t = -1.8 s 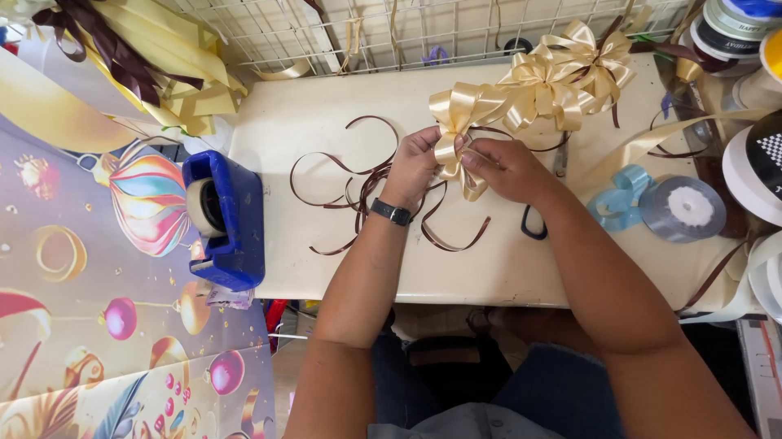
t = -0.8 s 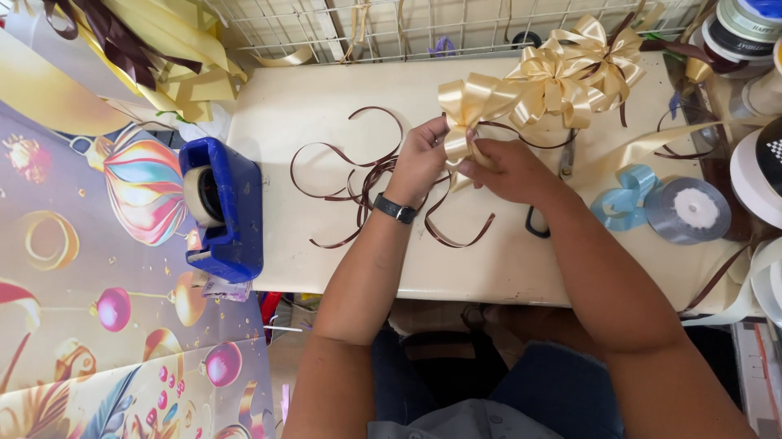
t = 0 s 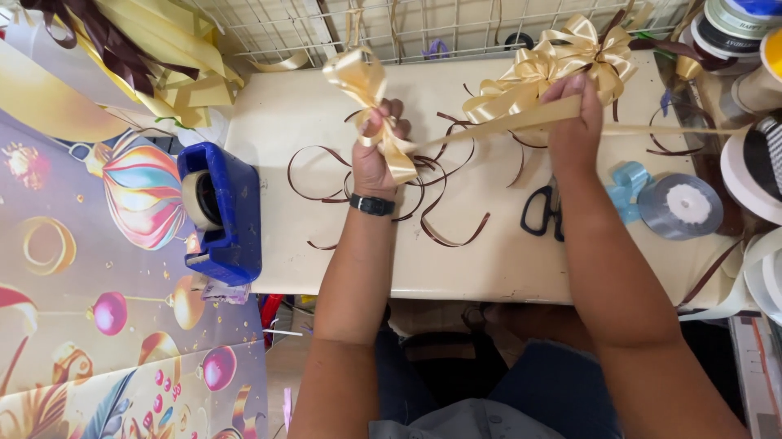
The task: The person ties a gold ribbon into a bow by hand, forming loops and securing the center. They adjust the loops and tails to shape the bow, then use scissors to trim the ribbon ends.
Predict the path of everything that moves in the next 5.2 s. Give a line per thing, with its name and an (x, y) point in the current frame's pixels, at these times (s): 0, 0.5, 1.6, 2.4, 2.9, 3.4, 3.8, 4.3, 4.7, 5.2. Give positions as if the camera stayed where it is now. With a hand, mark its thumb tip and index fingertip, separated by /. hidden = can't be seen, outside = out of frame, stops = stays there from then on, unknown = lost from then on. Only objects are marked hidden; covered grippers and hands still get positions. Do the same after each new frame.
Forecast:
gold satin ribbon bow: (374, 115) (423, 122) (427, 117) (412, 116) (422, 116) (468, 134) stops
left hand: (377, 116)/(382, 112) (425, 117)/(430, 120) (430, 114)/(435, 117) (412, 109)/(419, 112) (422, 112)/(427, 116) (472, 137)/(470, 131) (478, 135)/(474, 131) (477, 139)/(473, 132) stops
right hand: (580, 76)/(551, 99) (471, 203)/(449, 141) (517, 134)/(492, 154) (486, 131)/(483, 128) (478, 155)/(476, 157) (486, 143)/(474, 137) (490, 134)/(473, 127) (474, 142)/(480, 121) stops

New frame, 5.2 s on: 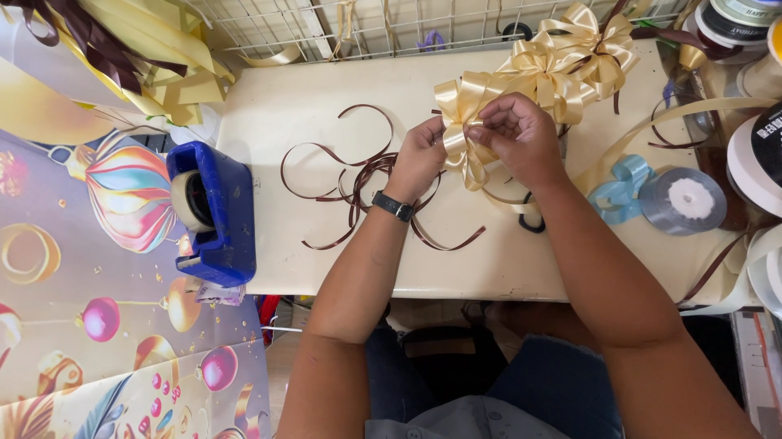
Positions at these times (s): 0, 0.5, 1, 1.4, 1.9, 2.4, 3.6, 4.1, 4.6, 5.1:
left hand: (471, 136)/(471, 130) (468, 134)/(469, 128) (467, 135)/(467, 132) (467, 133)/(465, 130) (469, 139)/(466, 134) (469, 134)/(464, 134) (465, 144)/(467, 134) (456, 143)/(461, 138) (453, 149)/(450, 153) (452, 153)/(452, 151)
right hand: (469, 134)/(483, 118) (468, 131)/(482, 116) (469, 127)/(481, 125) (473, 137)/(479, 129) (472, 136)/(484, 129) (475, 134)/(472, 125) (474, 134)/(468, 130) (467, 136)/(473, 144) (478, 151)/(472, 156) (474, 155)/(470, 160)

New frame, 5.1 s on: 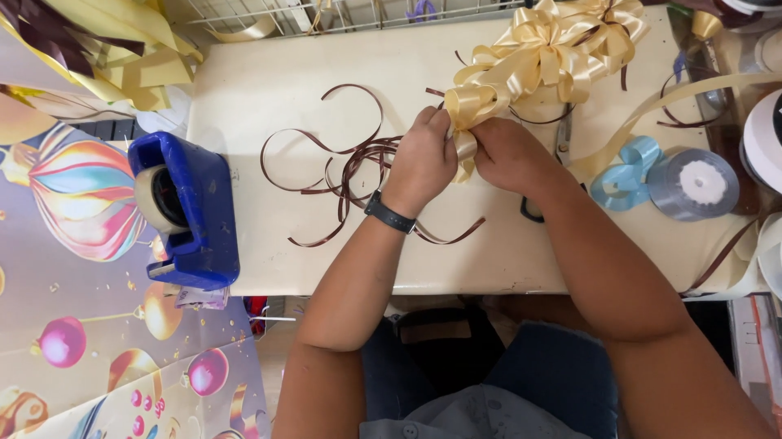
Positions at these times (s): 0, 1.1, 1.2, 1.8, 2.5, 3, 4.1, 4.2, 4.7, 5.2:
gold satin ribbon bow: (469, 119) (450, 106) (454, 110) (453, 111) (451, 105) (462, 114) (476, 125) (470, 125) (460, 111) (460, 111)
left hand: (449, 139)/(449, 137) (455, 113)/(463, 106) (459, 117)/(468, 110) (458, 116)/(462, 115) (454, 112)/(457, 103) (468, 125)/(470, 115) (467, 153)/(473, 141) (466, 146)/(472, 134) (460, 130)/(463, 123) (473, 123)/(475, 117)
right hand: (473, 141)/(468, 146) (490, 100)/(462, 102) (495, 97)/(459, 92) (689, 24)/outside (525, 75)/(497, 79) (461, 120)/(463, 129) (478, 117)/(479, 142) (483, 104)/(481, 124) (489, 96)/(504, 133) (480, 116)/(481, 115)

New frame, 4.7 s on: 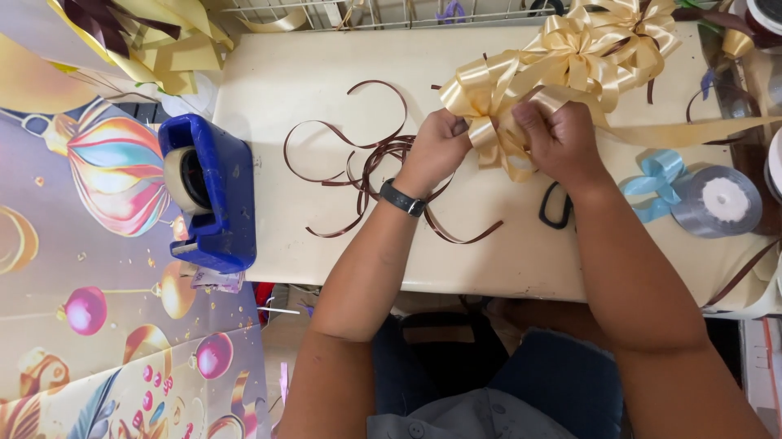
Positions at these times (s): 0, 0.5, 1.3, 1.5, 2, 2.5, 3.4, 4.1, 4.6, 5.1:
left hand: (486, 131)/(489, 124) (502, 125)/(503, 118) (495, 123)/(489, 116) (492, 125)/(488, 120) (497, 114)/(490, 108) (499, 122)/(493, 119) (497, 119)/(492, 119) (491, 123)/(486, 123) stops
right hand: (518, 99)/(529, 137) (508, 118)/(509, 117) (491, 122)/(497, 114) (492, 120)/(502, 108) (514, 106)/(513, 124) (490, 117)/(503, 110) (495, 126)/(494, 125) (493, 123)/(492, 121) (495, 116)/(495, 122) (499, 114)/(501, 123)

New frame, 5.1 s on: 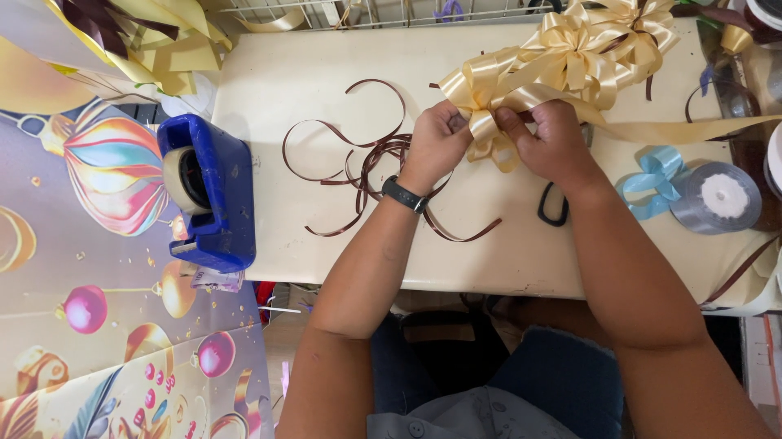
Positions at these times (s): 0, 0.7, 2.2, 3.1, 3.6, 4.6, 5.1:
gold satin ribbon bow: (486, 106) (488, 109) (496, 118) (490, 114) (494, 115) (504, 122) (488, 113)
left hand: (488, 119)/(483, 119) (486, 118)/(481, 122) (487, 133)/(482, 135) (478, 128)/(474, 134) (483, 130)/(478, 135) (490, 142)/(486, 141) (471, 130)/(475, 127)
right hand: (495, 110)/(498, 120) (487, 125)/(485, 124) (482, 130)/(497, 143) (485, 130)/(517, 149) (483, 131)/(515, 152) (493, 147)/(493, 140) (489, 130)/(501, 146)

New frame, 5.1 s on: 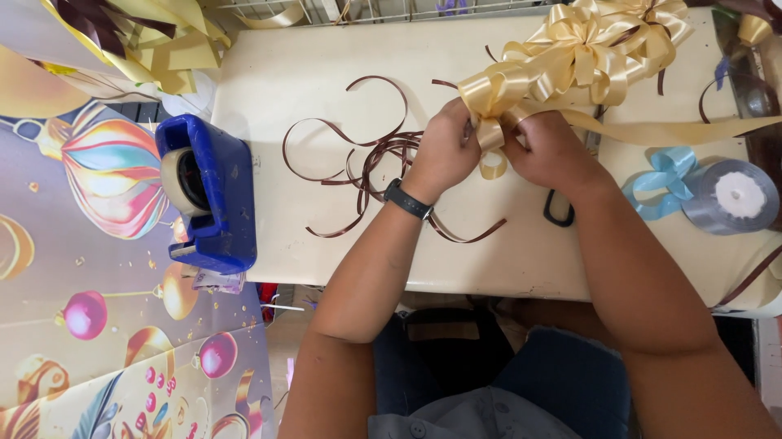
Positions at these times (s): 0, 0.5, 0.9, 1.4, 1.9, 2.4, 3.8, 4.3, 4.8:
right hand: (494, 129)/(507, 145) (491, 138)/(498, 133) (497, 126)/(511, 140) (497, 122)/(529, 145) (501, 122)/(523, 139) (503, 116)/(512, 135) (499, 139)/(514, 148) stops

